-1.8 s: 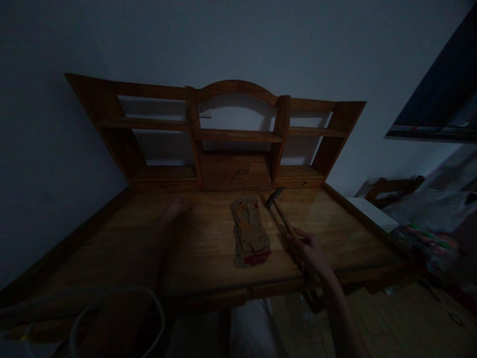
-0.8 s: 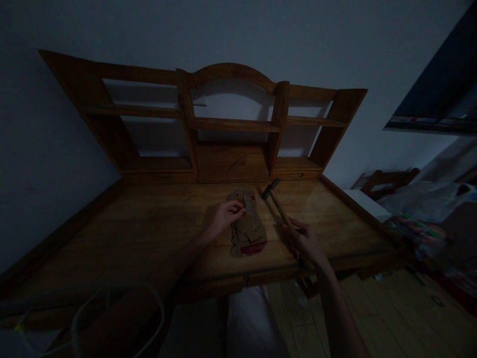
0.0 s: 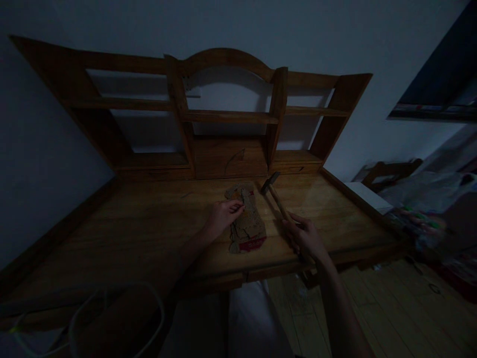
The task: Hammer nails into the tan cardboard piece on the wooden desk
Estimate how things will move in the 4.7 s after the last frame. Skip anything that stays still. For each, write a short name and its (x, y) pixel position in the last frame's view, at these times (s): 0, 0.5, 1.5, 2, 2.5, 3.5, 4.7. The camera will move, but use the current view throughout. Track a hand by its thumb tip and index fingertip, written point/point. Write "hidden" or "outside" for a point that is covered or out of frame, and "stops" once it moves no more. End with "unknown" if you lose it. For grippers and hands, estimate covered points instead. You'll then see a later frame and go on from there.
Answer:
wooden-handled hammer: (281, 206) (281, 206) (285, 207) (268, 223) (267, 223) (263, 227) (265, 227)
right hand: (287, 221)/(282, 214) (287, 221)/(282, 214) (292, 224)/(288, 218) (283, 257)/(279, 234) (279, 256)/(276, 232) (274, 260)/(271, 236) (275, 259)/(274, 236)

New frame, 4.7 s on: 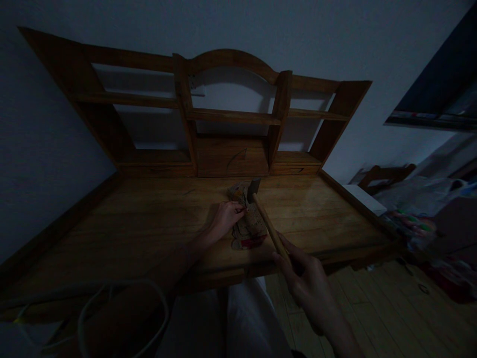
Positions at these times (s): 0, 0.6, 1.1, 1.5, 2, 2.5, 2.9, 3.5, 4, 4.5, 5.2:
wooden-handled hammer: (268, 224) (266, 227) (290, 196) (283, 201) (281, 201) (280, 203) (283, 205) (271, 225) (270, 223) (265, 226) (265, 227)
small metal nail: hidden hidden (244, 196) (248, 201) (246, 201) (242, 194) (246, 203) (246, 207) hidden hidden hidden
left hand: (245, 211)/(246, 215) (245, 211)/(246, 215) (242, 199)/(241, 205) (247, 204)/(250, 209) (246, 203)/(249, 207) (240, 196)/(244, 195) (245, 203)/(242, 204) (244, 209)/(245, 208) (245, 209)/(245, 210) (245, 210)/(241, 215) (244, 209)/(238, 215)
right hand: (278, 254)/(276, 233) (276, 258)/(274, 236) (295, 221)/(293, 210) (286, 212)/(283, 210) (284, 213)/(280, 211) (285, 213)/(280, 210) (284, 217)/(284, 211) (282, 256)/(279, 236) (280, 255)/(278, 233) (273, 256)/(273, 235) (273, 258)/(273, 236)

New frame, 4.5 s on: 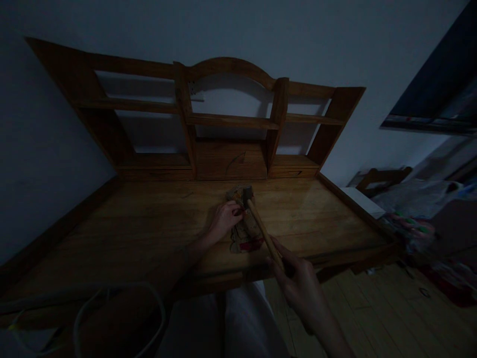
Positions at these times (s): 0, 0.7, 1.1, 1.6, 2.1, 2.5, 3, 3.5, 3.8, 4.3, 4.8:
wooden-handled hammer: (263, 229) (263, 229) (264, 228) (264, 230) (264, 229) (263, 229) (273, 221) (295, 207) (291, 206) stops
left hand: (244, 213)/(240, 218) (243, 212)/(237, 218) (244, 212)/(239, 217) (243, 213)/(239, 217) (243, 212)/(239, 218) (243, 212)/(239, 218) (244, 210)/(244, 211) (238, 208)/(246, 204) (238, 209)/(246, 203) (239, 209)/(246, 203) (239, 209)/(245, 194)
right hand: (271, 259)/(271, 238) (271, 261)/(272, 238) (271, 259)/(273, 236) (271, 261)/(271, 238) (273, 260)/(272, 238) (273, 259)/(271, 238) (282, 246)/(280, 229) (298, 220)/(298, 214) (296, 221)/(295, 215) stops

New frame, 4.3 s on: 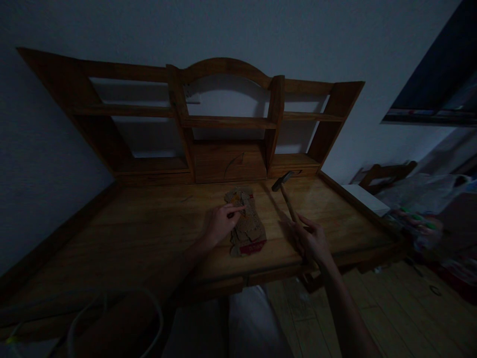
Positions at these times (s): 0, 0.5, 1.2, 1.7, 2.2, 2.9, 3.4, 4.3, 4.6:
left hand: (237, 212)/(245, 206) (238, 212)/(244, 196) (239, 214)/(242, 195) (237, 212)/(240, 193) (237, 213)/(239, 192) (192, 196)/(189, 195) unknown

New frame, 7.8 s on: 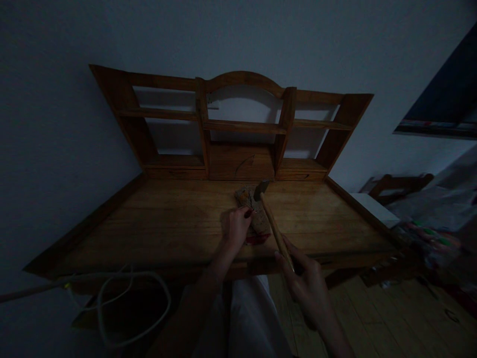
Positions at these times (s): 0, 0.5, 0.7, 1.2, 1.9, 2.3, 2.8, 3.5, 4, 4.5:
wooden-handled hammer: (274, 224) (271, 227) (271, 229) (271, 228) (273, 225) (271, 226) (271, 226) (270, 228) (271, 226) (266, 230)

